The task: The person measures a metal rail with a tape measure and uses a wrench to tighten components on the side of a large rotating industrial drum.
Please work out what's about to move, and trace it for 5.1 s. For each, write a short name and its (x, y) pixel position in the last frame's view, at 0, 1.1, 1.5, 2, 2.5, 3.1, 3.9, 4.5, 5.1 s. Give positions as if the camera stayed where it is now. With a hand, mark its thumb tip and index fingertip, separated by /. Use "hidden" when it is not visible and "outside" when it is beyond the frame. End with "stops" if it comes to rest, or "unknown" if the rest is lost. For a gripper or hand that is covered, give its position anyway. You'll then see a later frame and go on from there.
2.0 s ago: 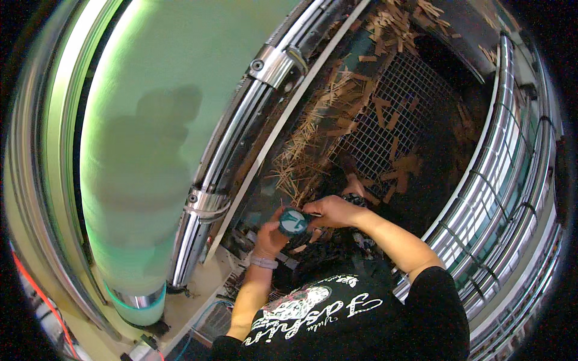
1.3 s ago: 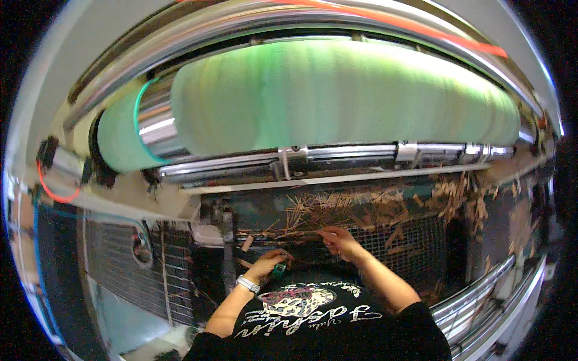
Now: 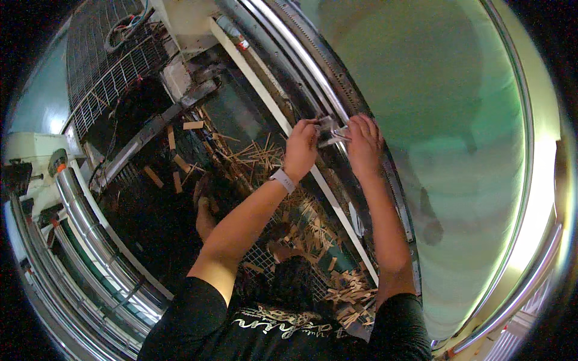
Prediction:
green tape measure with white blade: (315, 135) (310, 241) (346, 236) (352, 228) (356, 228) (368, 235) (375, 237) (363, 213) (359, 189)
long L-shaped steel wrench: (340, 136) (330, 256) (339, 278) (335, 249) hidden hidden (283, 254) (306, 264) (346, 230)
left hand: (313, 132)/(316, 127) (305, 243)/(300, 227) (338, 219)/(334, 214) (353, 229)/(351, 228) (360, 236)/(358, 236) (368, 239)/(366, 236) (369, 219)/(368, 214) (342, 177)/(341, 170) (336, 145)/(334, 141)
right hand: (349, 132)/(351, 124) (321, 263)/(325, 259) (340, 275)/(338, 272) (337, 247)/(339, 245) (358, 208)/(357, 206) (348, 204)/(348, 200) (274, 266)/(270, 268) (293, 279)/(294, 275) (324, 247)/(325, 243)

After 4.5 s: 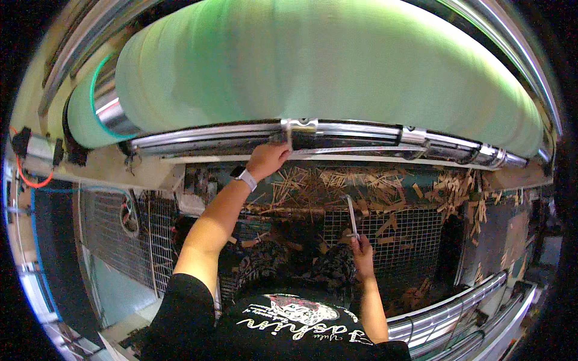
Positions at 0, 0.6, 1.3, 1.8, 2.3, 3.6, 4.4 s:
green tape measure with white blade: (332, 151) (312, 142) (290, 143) (289, 145) (298, 143) stops
long L-shaped steel wrench: (352, 219) (328, 175) (273, 126) (266, 135) (312, 145) (330, 136) (346, 124)
left hand: (289, 153)/(284, 150) (269, 142)/(267, 142) (269, 144)/(267, 142) (266, 144)/(266, 140) (268, 147)/(270, 143) (265, 142)/(266, 138) (266, 138)/(263, 145)
right hand: (352, 239)/(355, 234) (326, 201)/(327, 198) (302, 130)/(291, 121) (295, 128)/(286, 121) (312, 168)/(312, 168) (331, 158)/(330, 159) (356, 138)/(357, 142)

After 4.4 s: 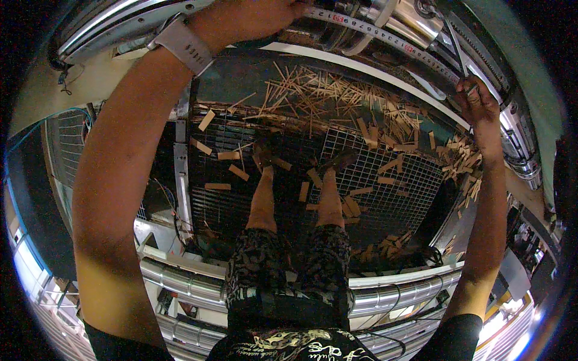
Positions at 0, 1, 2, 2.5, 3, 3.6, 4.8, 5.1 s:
green tape measure with white blade: (375, 32) (375, 31) (383, 31) (401, 110) (488, 169) (495, 141) (491, 133) (485, 125)
long L-shaped steel wrench: (457, 52) (464, 53) (469, 58) (390, 176) (393, 211) (442, 221) (528, 172) (528, 165)
left hand: (306, 5)/(295, 17) (302, 4)/(288, 10) (309, 1)/(300, 3) (311, 69)/(307, 58) (474, 162)/(473, 155) (487, 138)/(484, 132) (483, 119)/(486, 111) (475, 114)/(476, 107)
right hand: (468, 84)/(460, 88) (475, 83)/(467, 76) (482, 87)/(473, 79) (394, 209)/(394, 208) (392, 229)/(389, 228) (437, 242)/(434, 241) (525, 187)/(525, 183) (528, 181)/(529, 176)

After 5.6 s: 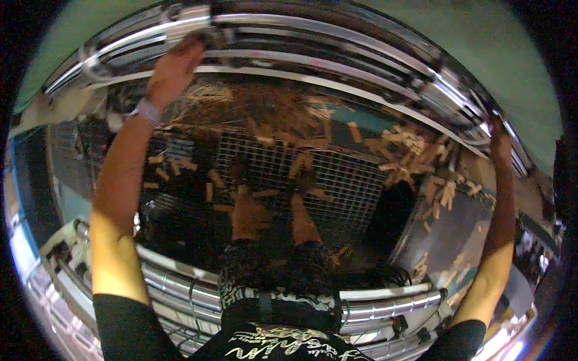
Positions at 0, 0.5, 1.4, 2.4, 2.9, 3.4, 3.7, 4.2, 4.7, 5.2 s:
green tape measure with white blade: (294, 60) (286, 56) (256, 54) (295, 57) (300, 58) (269, 54) (272, 52) (266, 53) (258, 53) (257, 52)
long L-shaped steel wrench: (483, 108) (482, 119) (432, 71) (414, 86) (468, 116) (483, 125) (485, 128) (478, 126) (471, 118) (472, 120)
left hand: (197, 57)/(204, 43) (207, 52)/(208, 44) (197, 54)/(206, 38) (187, 54)/(192, 43) (188, 54)/(191, 46) (190, 55)/(192, 45) (193, 54)/(200, 40) (194, 53)/(197, 46) (194, 52)/(200, 38) (195, 52)/(202, 37)
right hand: (494, 125)/(491, 115) (477, 140)/(476, 132) (444, 101)/(433, 80) (422, 82)/(404, 76) (467, 131)/(458, 141) (474, 143)/(479, 134) (477, 144)/(483, 137) (464, 144)/(468, 132) (455, 129)/(451, 140) (456, 131)/(453, 140)

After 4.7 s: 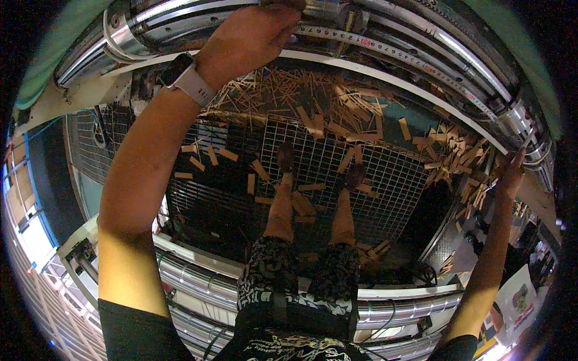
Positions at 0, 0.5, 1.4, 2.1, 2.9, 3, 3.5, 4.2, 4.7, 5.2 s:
green tape measure with white blade: (379, 48) (379, 46) (377, 45) (378, 44) (371, 42) (369, 43) (392, 107) (461, 220) (491, 227) (488, 229)
long L-shaped steel wrench: (526, 143) (526, 144) (528, 143) (529, 145) (528, 142) (523, 149) (492, 182) (459, 225) (426, 249) (424, 247)
left hand: (292, 28)/(299, 11) (294, 27)/(303, 10) (287, 28)/(293, 13) (293, 27)/(298, 17) (284, 26)/(293, 11) (280, 27)/(290, 12) (254, 65)/(269, 53) (474, 204)/(469, 196) (501, 228)/(498, 221) (499, 230)/(493, 225)
right hand: (513, 150)/(507, 158) (514, 152)/(509, 158) (516, 149)/(508, 158) (515, 152)/(510, 158) (513, 148)/(511, 151) (503, 148)/(509, 150) (480, 196)/(472, 193) (459, 231)/(451, 226) (422, 253)/(416, 256) (427, 248)/(421, 247)

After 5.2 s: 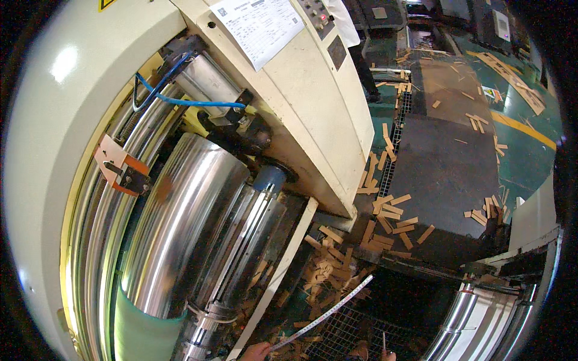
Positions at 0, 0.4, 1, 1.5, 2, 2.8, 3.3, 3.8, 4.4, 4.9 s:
green tape measure with white blade: (323, 316) (300, 331) (221, 343) (204, 348) (202, 349) (207, 348) (207, 348) (212, 343) stops
long L-shaped steel wrench: (384, 343) (387, 343) outside outside (224, 345) (207, 334) (197, 332) (209, 329) (216, 306) (207, 333)
left hand: (271, 347)/(273, 348) outside outside outside stops
right hand: (385, 341)/(385, 344) (390, 349)/(389, 350) outside outside (228, 350)/(233, 355) (207, 333)/(210, 339) (198, 330)/(197, 336) (210, 330)/(214, 335) (223, 313)/(231, 316) (207, 333)/(210, 338)

